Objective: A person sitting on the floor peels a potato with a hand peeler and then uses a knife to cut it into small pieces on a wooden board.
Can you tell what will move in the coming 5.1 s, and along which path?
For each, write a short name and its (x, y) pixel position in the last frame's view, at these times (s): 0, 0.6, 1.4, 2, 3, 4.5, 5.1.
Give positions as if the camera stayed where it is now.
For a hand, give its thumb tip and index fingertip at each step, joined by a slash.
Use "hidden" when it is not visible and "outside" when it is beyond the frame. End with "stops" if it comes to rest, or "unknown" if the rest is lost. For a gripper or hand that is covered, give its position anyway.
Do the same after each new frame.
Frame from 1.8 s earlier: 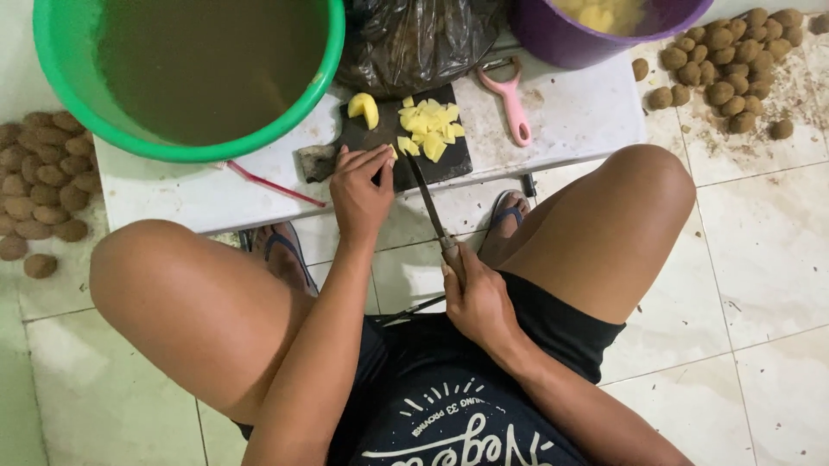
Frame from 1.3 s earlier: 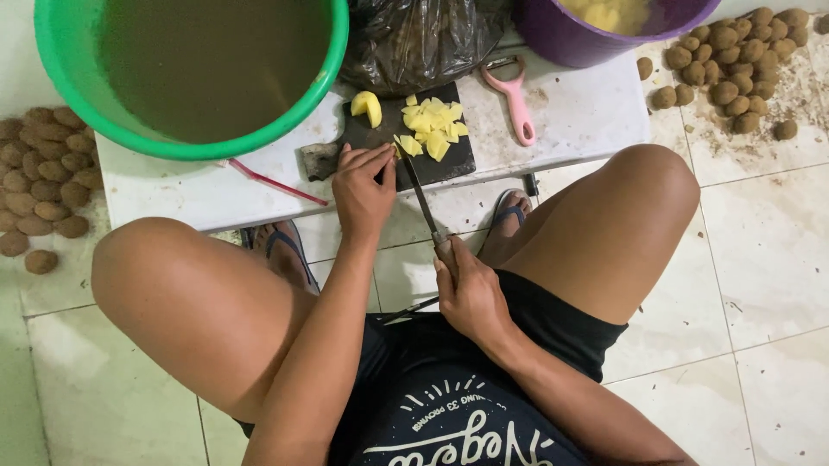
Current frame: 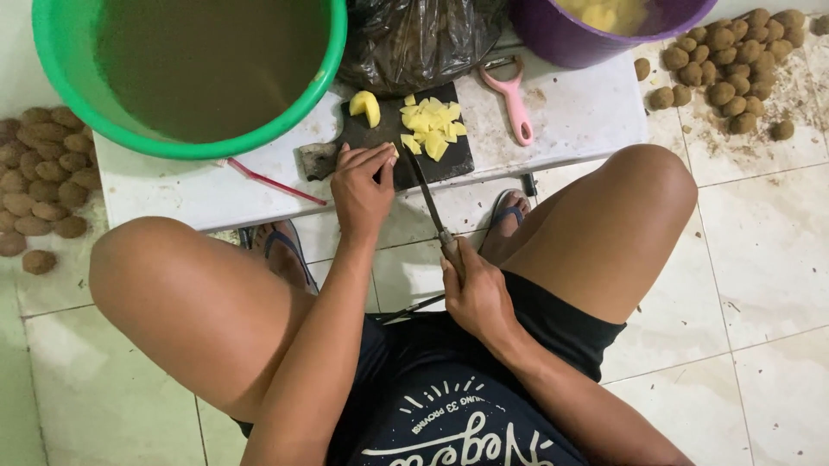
kitchen knife: (433, 212) (424, 213) (417, 204) (433, 215) (422, 214) (478, 206) (460, 206)
left hand: (393, 156)/(394, 147) (388, 156)/(393, 145) (389, 156)/(393, 147) (390, 156)/(394, 147) (386, 157)/(390, 147) (444, 167)/(441, 153) (391, 157)/(395, 148)
right hand: (445, 263)/(456, 235) (436, 262)/(448, 233) (426, 249)/(437, 220) (443, 264)/(456, 237) (432, 260)/(444, 230) (500, 248)/(501, 218) (471, 260)/(484, 226)

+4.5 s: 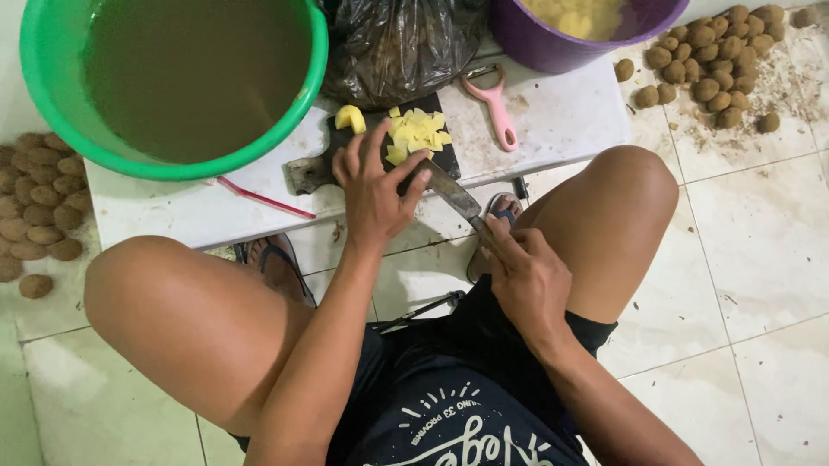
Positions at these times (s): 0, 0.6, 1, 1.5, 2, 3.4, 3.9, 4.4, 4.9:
kitchen knife: (466, 210) (448, 210) (410, 215) (406, 217) (400, 209) (406, 219) (405, 217) (420, 231) (410, 221)
left hand: (429, 172)/(427, 158) (378, 165)/(382, 156) (373, 168)/(375, 165) stops
right hand: (489, 251)/(489, 220) (460, 263)/(472, 229) (423, 260)/(428, 222) (419, 263)/(422, 226) (409, 255)/(415, 219) (417, 265)/(423, 226) (417, 263)/(422, 226) (436, 281)/(442, 242) (423, 267)/(428, 230)

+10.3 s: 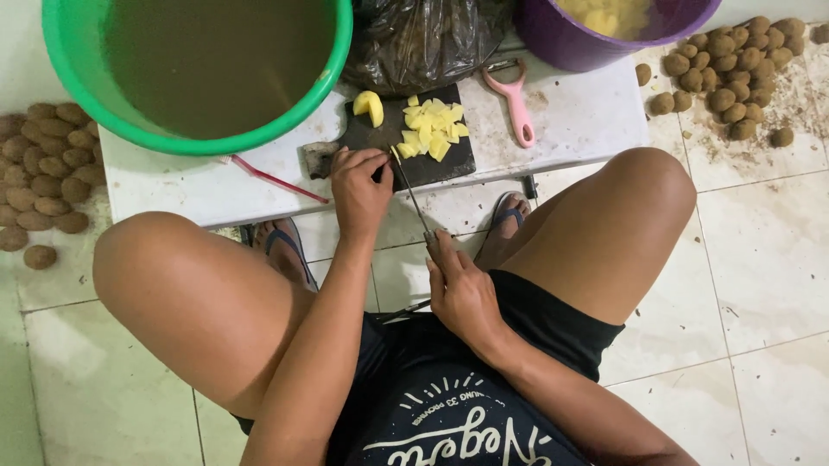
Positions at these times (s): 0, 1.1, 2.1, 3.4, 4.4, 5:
kitchen knife: (421, 217) (433, 207) (485, 194) (442, 215) (441, 222) (446, 200)
peeled potato wedge: (376, 111) (376, 111) (376, 111) (381, 117) (374, 130) (371, 144)
left hand: (388, 163)/(387, 156) (371, 155)/(380, 141) (425, 159)/(426, 141) (389, 137)/(383, 133) (381, 137)/(365, 125) (374, 156)/(370, 142)
right hand: (431, 263)/(438, 228) (448, 249)/(450, 214) (514, 232)/(503, 207) (462, 260)/(468, 227) (459, 263)/(465, 230) (463, 238)/(467, 210)

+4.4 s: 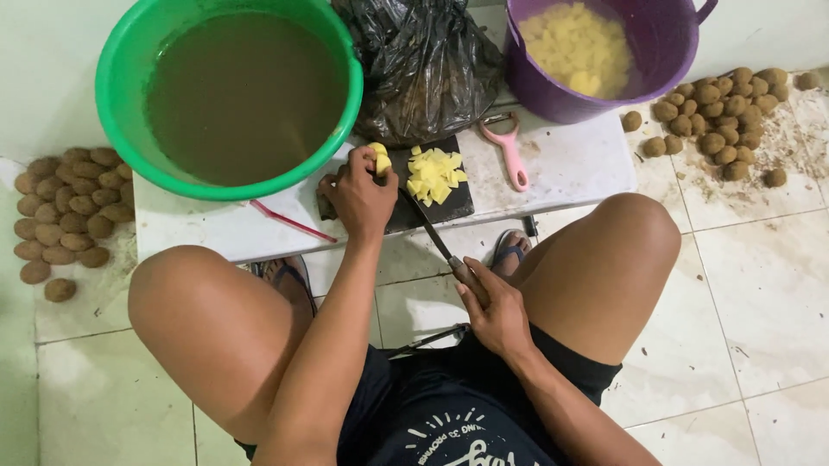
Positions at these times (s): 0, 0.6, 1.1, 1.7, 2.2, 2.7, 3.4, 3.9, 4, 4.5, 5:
kitchen knife: (443, 249) (448, 227) (445, 228) (477, 219) (452, 232) (444, 229) (430, 221) (429, 224) (428, 224) (421, 227) (420, 229)
peeled potato wedge: (382, 163) (379, 175) (389, 177) stops
left hand: (388, 169)/(374, 158) (382, 186)/(378, 173) (384, 182)/(387, 174) (437, 185)/(437, 169) (393, 180)/(391, 169) (388, 178)/(388, 170) (389, 184)/(388, 176) (392, 191)/(387, 171) (388, 186)/(390, 176) stops
right hand: (460, 288)/(466, 256) (464, 263)/(468, 237) (461, 265)/(465, 240) (504, 254)/(502, 229) (468, 279)/(477, 249) (461, 267)/(471, 242) (449, 263)/(455, 237) (444, 267)/(452, 237) (445, 266)/(451, 236) (435, 269)/(442, 237) (434, 269)/(438, 238)

